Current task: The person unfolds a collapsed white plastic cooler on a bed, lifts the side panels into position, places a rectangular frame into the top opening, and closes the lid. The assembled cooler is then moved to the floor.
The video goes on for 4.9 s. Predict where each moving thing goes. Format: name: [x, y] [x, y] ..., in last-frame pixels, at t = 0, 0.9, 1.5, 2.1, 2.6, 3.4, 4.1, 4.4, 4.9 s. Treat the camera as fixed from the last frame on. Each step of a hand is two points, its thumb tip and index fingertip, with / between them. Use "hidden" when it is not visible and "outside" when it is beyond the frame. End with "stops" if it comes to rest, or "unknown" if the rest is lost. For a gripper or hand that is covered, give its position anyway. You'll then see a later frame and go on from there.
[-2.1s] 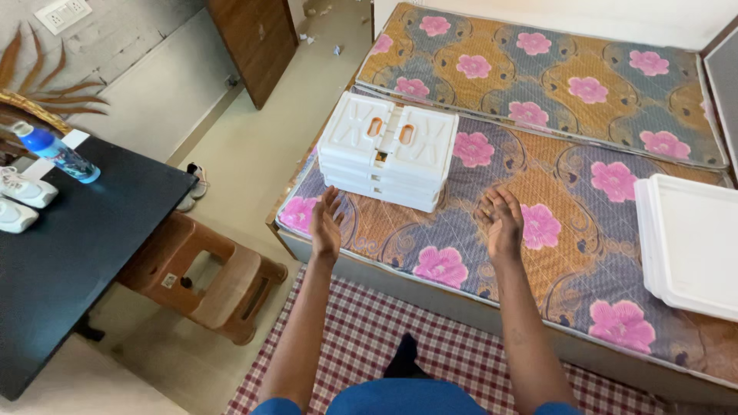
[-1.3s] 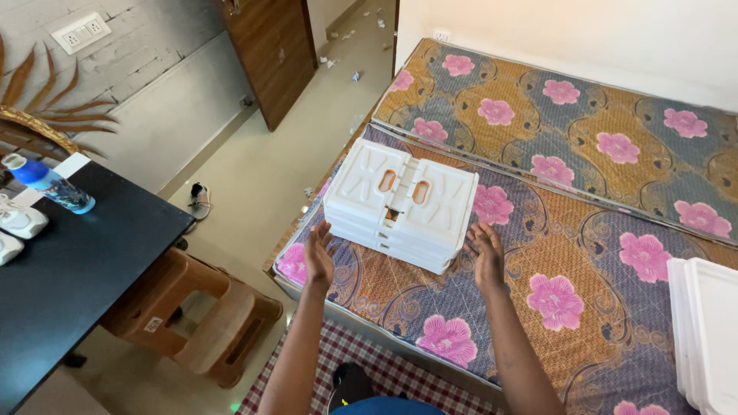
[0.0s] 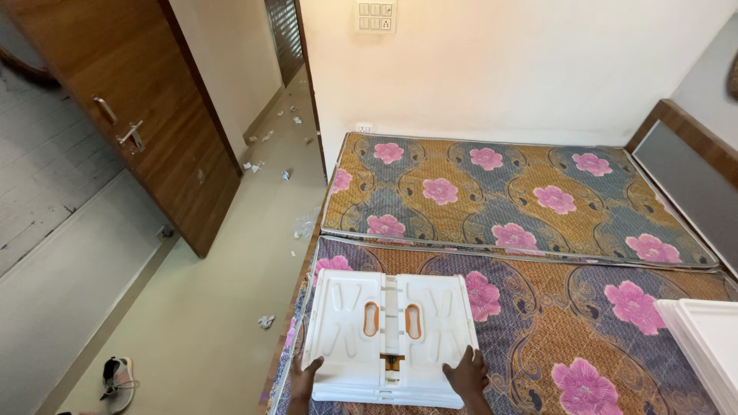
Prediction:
white foldable plastic box with orange handles: [391, 332] [392, 334] [392, 338] [394, 336] [409, 330] [537, 364] outside [687, 406] [680, 386]
left hand: [326, 352]/[296, 340] [330, 366]/[307, 355] [327, 371]/[315, 370] [328, 364]/[315, 369] [336, 358]/[315, 362] [437, 404]/[421, 381] outside outside/[551, 411] outside/[565, 407]
right hand: [439, 363]/[470, 340] [446, 356]/[456, 348] [462, 363]/[465, 373] [469, 365]/[466, 366] [491, 363]/[490, 361] outside outside outside outside

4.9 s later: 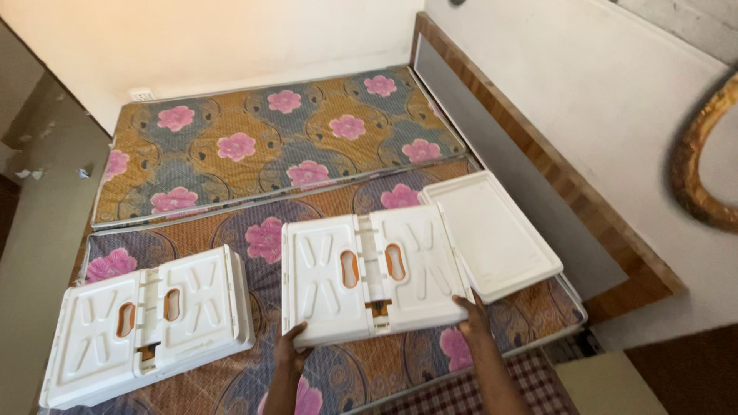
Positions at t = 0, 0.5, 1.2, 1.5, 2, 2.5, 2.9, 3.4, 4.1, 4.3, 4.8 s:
white foldable plastic box with orange handles: [372, 273] [378, 286] [361, 294] [361, 295] [361, 295] [361, 294] [362, 294] [362, 288] [362, 286] [362, 286] [356, 289]
left hand: [305, 327]/[298, 320] [323, 335]/[307, 330] [311, 338]/[297, 335] [333, 336]/[308, 324] [362, 344]/[349, 318] [359, 340]/[364, 315] [357, 338]/[362, 316] [342, 334]/[344, 316] [337, 331]/[336, 315] [333, 333]/[331, 316] [312, 333]/[311, 318]
right hand: [455, 299]/[462, 285] [448, 294]/[454, 283] [421, 299]/[428, 290] [395, 314]/[401, 292] [367, 342]/[365, 317] [377, 337]/[368, 316] [379, 336]/[375, 319] [392, 323]/[388, 306] [399, 315]/[394, 299] [399, 311]/[396, 296] [401, 303]/[398, 285]

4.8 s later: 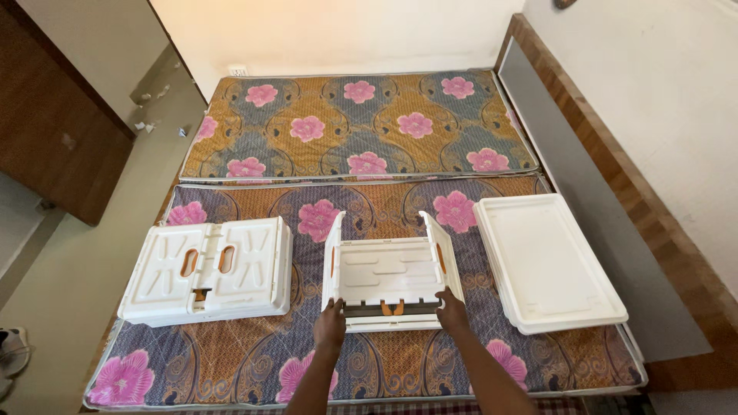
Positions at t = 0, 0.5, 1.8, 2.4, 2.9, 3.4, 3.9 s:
left hand: [339, 313]/[342, 298] [324, 315]/[329, 298] [317, 307]/[313, 298] [315, 307]/[311, 298] [315, 306]/[311, 299] [327, 297]/[313, 284] [356, 292]/[343, 274]
right hand: [433, 304]/[433, 286] [436, 305]/[438, 287] [460, 295]/[461, 288] [475, 293]/[477, 285] [474, 292]/[475, 287] [473, 286]/[484, 273] [454, 277]/[464, 261]

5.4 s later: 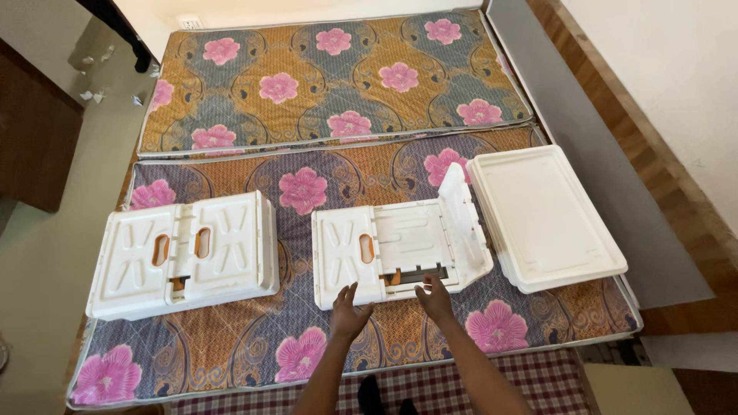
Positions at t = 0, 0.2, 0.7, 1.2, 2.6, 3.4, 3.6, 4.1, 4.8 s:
left hand: [373, 301]/[355, 278] [379, 302]/[367, 282] [382, 307]/[390, 291] [381, 298]/[391, 285] [325, 310]/[316, 280] [319, 294]/[318, 263] [315, 298]/[322, 267] [329, 295]/[330, 280] [341, 267]/[338, 272]
right hand: [413, 279]/[423, 269] [410, 283]/[418, 272] [401, 286]/[407, 278] [398, 289]/[404, 282] [394, 270]/[397, 264] [409, 254]/[412, 252] [410, 254]/[412, 252] [400, 250]/[403, 250] [417, 252]/[420, 259]

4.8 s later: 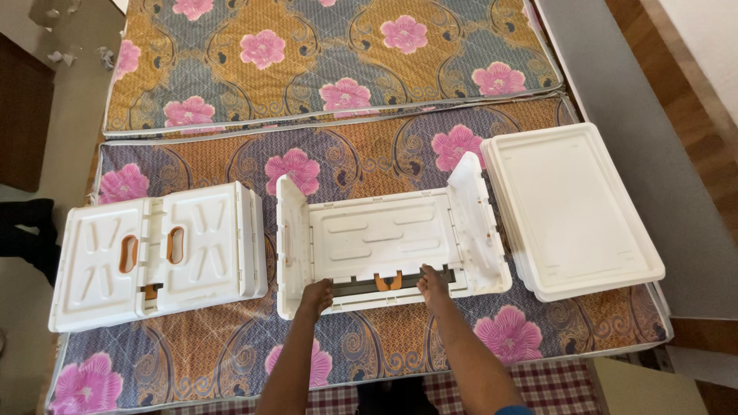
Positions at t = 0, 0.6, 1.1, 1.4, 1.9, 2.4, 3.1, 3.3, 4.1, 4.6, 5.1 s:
white foldable plastic box with orange handles: [390, 246] [388, 247] [388, 244] [390, 243] [388, 241] [389, 236] [393, 233] [392, 233] [386, 230] [377, 233] [374, 234]
left hand: [334, 276]/[330, 281] [334, 277]/[335, 280] [320, 253]/[317, 253] [323, 238]/[314, 230] [316, 233]/[305, 212] [291, 241]/[290, 224] [293, 244]/[295, 231] [294, 243]/[297, 234] [324, 222]/[318, 206] [375, 200]/[362, 165] [379, 202]/[363, 171]
right hand: [421, 258]/[424, 266] [432, 255]/[431, 267] [432, 236]/[433, 243] [410, 238]/[422, 217] [406, 223]/[402, 191] [405, 211]/[402, 175] [402, 197]/[400, 164] [402, 196]/[399, 163] [406, 200]/[406, 169] [460, 200]/[472, 177] [458, 199]/[465, 180]

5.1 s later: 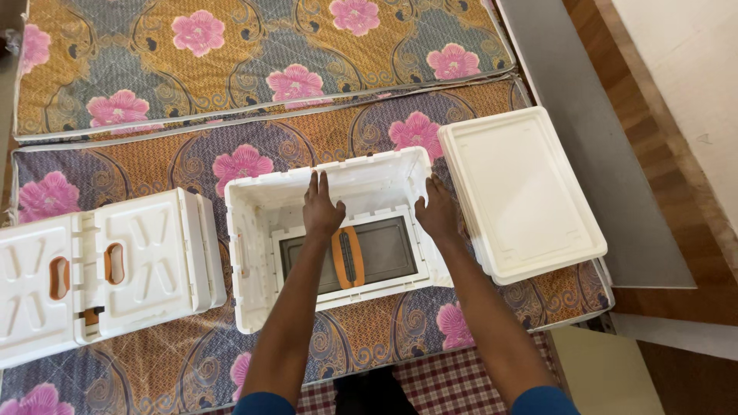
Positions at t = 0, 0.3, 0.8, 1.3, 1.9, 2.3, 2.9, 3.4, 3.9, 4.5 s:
white foldable plastic box with orange handles: [337, 237] [337, 234] [342, 243] [352, 248] [352, 245] [349, 241] [347, 248] [345, 265] [344, 267] [342, 271]
left hand: [340, 204]/[321, 171] [338, 219]/[330, 199] [337, 248]/[326, 218] [341, 255]/[328, 222] [340, 255]/[327, 221] [340, 260]/[323, 224] [346, 317]/[321, 261] [339, 355]/[323, 292] [334, 373]/[325, 310] [333, 389]/[327, 323]
right hand: [422, 199]/[430, 177] [402, 207]/[399, 191] [379, 240]/[381, 213] [375, 247]/[373, 213] [375, 246]/[375, 214] [384, 241]/[378, 216] [394, 283]/[385, 249] [399, 315]/[390, 274] [398, 333]/[394, 290] [398, 341]/[398, 302]

